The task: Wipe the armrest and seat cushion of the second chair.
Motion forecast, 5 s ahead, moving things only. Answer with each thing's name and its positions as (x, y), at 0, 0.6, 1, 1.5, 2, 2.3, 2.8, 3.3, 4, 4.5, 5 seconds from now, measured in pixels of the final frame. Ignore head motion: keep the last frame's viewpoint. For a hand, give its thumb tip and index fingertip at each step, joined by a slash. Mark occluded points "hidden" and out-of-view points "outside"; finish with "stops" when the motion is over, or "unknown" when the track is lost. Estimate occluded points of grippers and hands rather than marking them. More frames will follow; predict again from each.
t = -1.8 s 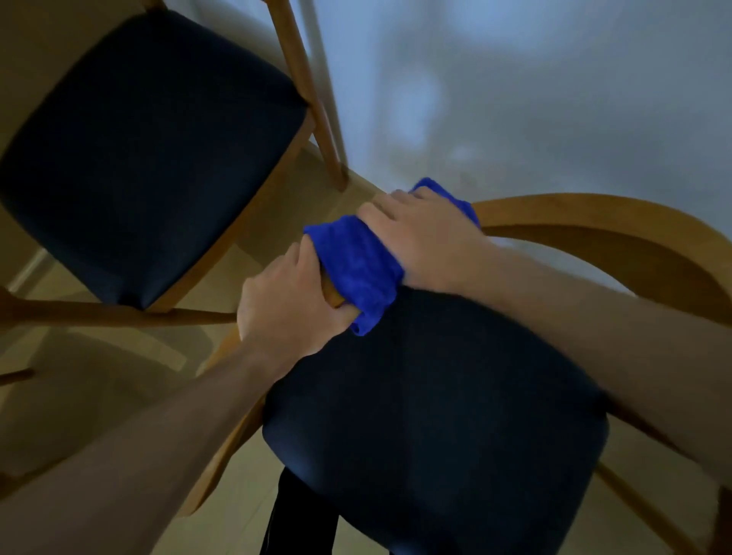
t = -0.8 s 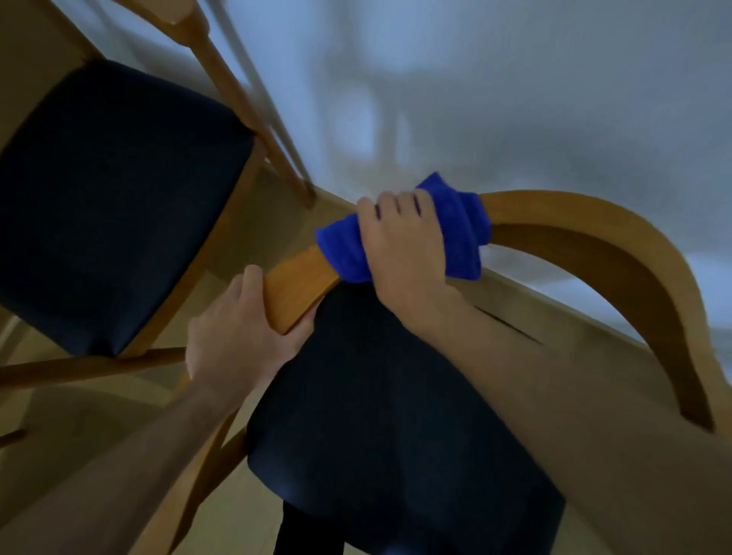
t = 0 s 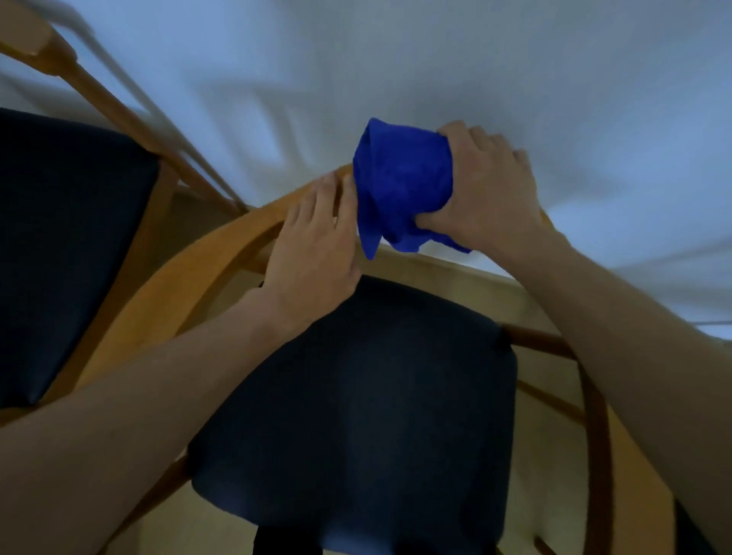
blue cleaning cloth: (412, 187) (420, 189) (449, 201) (574, 322) (571, 327) (556, 336) (592, 377) (629, 469) (636, 504) outside outside
left hand: (351, 253)/(342, 178) (351, 227)/(355, 185) (371, 236)/(362, 173) (505, 278)/(536, 230) (500, 280)/(530, 223) (499, 278)/(528, 226) (513, 329)/(572, 292) (524, 341)/(576, 294) (538, 366)/(588, 306) (630, 543)/(658, 535) (627, 547)/(644, 540)
right hand: (411, 217)/(440, 145) (409, 211)/(443, 151) (440, 218)/(465, 149) (554, 351)/(619, 332) (553, 340)/(608, 329) (523, 288)/(564, 266) (559, 325)/(608, 311) (572, 396)/(662, 396) (577, 459)/(689, 454) outside outside

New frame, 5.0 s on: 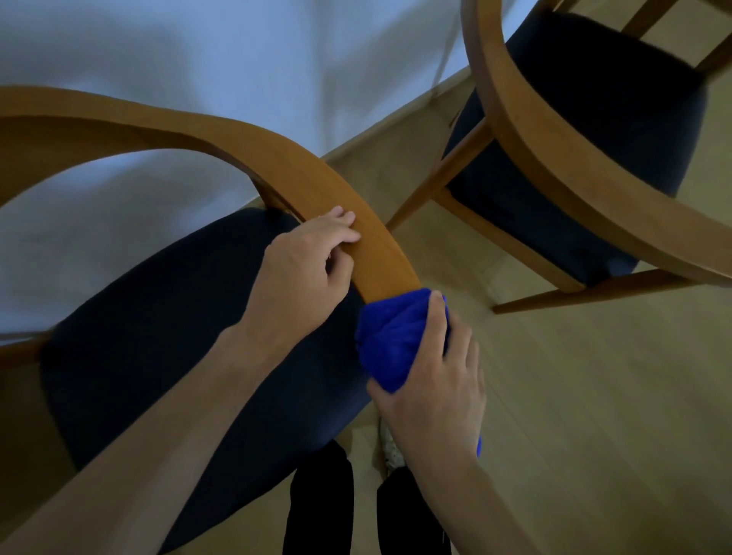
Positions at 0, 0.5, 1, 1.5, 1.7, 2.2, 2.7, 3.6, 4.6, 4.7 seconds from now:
blue cleaning cloth: (406, 349) (393, 320) (380, 308) (346, 306) (227, 262) (196, 361) (186, 347) (108, 232) (119, 227) (121, 213)
left hand: (339, 248)/(354, 232) (326, 303)/(335, 260) (361, 341)/(342, 254) (308, 291)/(308, 254) (154, 278)/(160, 237) (193, 431)/(200, 403) (183, 350)/(168, 321) (107, 249)/(101, 218) (100, 255)/(102, 224) (104, 236)/(108, 207)
right hand: (365, 378)/(437, 298) (349, 329)/(416, 247) (319, 286)/(375, 195) (371, 274)/(375, 223) (224, 249)/(228, 217) (271, 378)/(265, 372) (243, 330)/(236, 299) (161, 215)/(113, 197) (163, 206)/(125, 194) (158, 194)/(137, 190)

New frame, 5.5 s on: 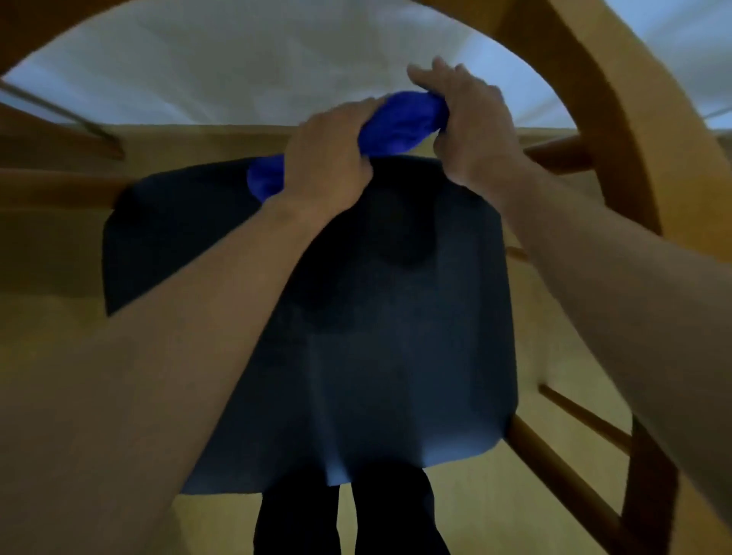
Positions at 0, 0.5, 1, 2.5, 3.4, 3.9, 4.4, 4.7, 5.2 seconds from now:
blue cleaning cloth: (372, 135) (399, 318) (450, 230) (325, 162) (191, 245) (111, 255) (218, 396) (84, 226) (122, 316)
left hand: (358, 155)/(380, 111) (393, 345)/(424, 299) (428, 255)/(460, 227) (278, 186)/(299, 140) (155, 298)/(159, 243) (90, 302)/(76, 259) (208, 457)/(201, 396) (44, 260)/(42, 228) (112, 360)/(90, 313)
right hand: (447, 126)/(421, 67) (471, 345)/(478, 284) (503, 323)/(517, 259) (377, 164)/(348, 122) (252, 231)/(213, 206) (198, 235)/(120, 198) (276, 389)/(229, 368) (151, 190)/(100, 164) (203, 283)/(137, 265)

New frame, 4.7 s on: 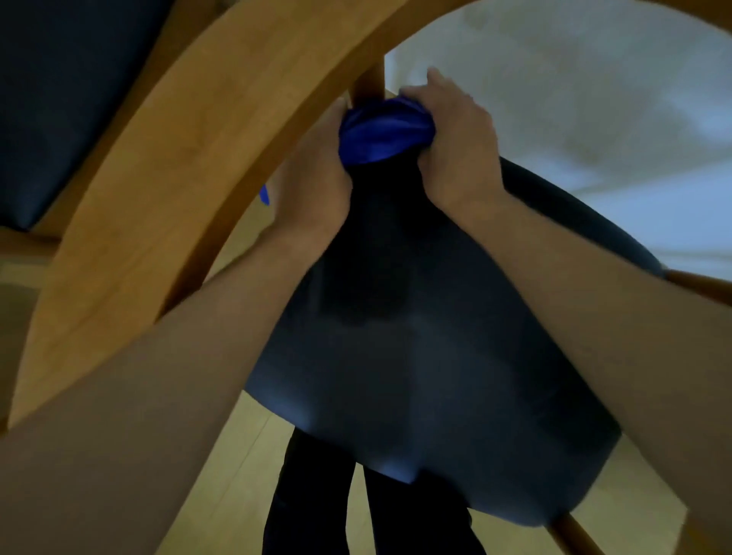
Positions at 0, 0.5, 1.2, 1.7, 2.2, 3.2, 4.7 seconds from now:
blue cleaning cloth: (368, 135) (351, 226) (342, 335) (336, 316) (306, 314) (246, 360) (273, 403)
left hand: (331, 144)/(348, 118) (322, 257)/(332, 208) (307, 374)/(326, 308) (315, 370)/(318, 315) (266, 379)/(268, 314) (267, 429)/(251, 385) (287, 483)/(275, 430)
right hand: (434, 140)/(409, 95) (429, 240)/(389, 193) (419, 348)/(381, 295) (393, 309)/(365, 285) (368, 300)/(334, 270) (232, 323)/(220, 331) (304, 397)/(269, 389)

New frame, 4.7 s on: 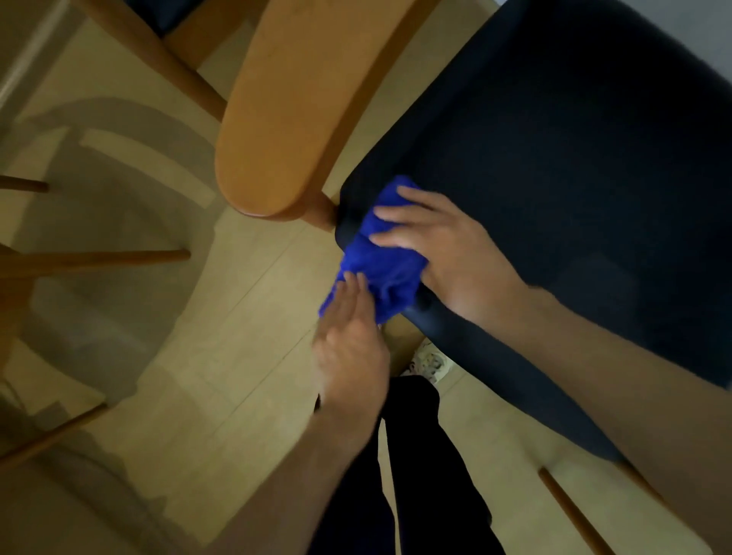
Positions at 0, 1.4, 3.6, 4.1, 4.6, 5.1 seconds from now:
blue cleaning cloth: (375, 257) (371, 248) (613, 239) (463, 344) (465, 334) (641, 339)
left hand: (366, 347)/(363, 293) (358, 337)/(366, 294) (559, 246)/(610, 218) (396, 341)/(478, 328) (421, 333)/(480, 328) (620, 356)/(647, 342)
right hand: (417, 249)/(381, 236) (408, 238)/(365, 229) (693, 292)/(719, 225) (505, 432)/(555, 369) (461, 408)/(523, 370) (691, 410)/outside

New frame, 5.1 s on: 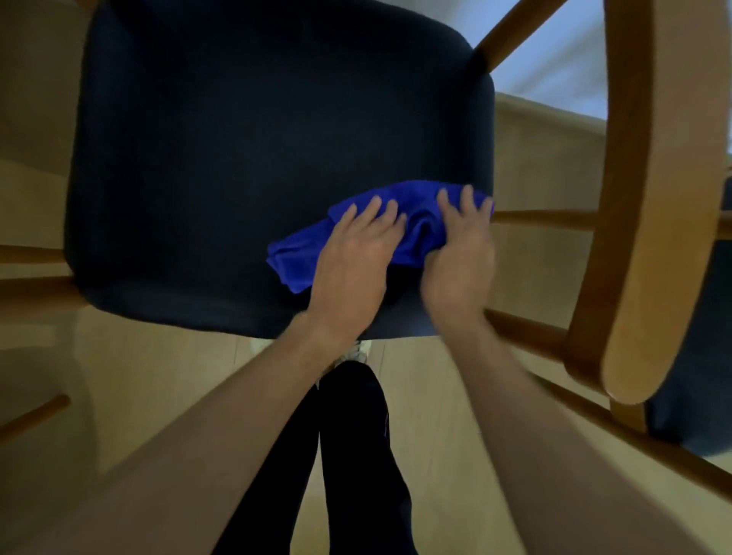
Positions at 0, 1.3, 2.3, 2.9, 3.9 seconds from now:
blue cleaning cloth: (383, 227) (426, 207) (374, 275) (396, 284) (327, 317)
left hand: (365, 252)/(392, 225) (412, 233)/(444, 168) (337, 286)/(382, 278) (383, 285)/(413, 280) (267, 316)/(325, 305)
right hand: (455, 255)/(455, 188) (503, 229)/(512, 176) (398, 355)/(425, 301) (405, 364)/(436, 317) (348, 384)/(377, 333)

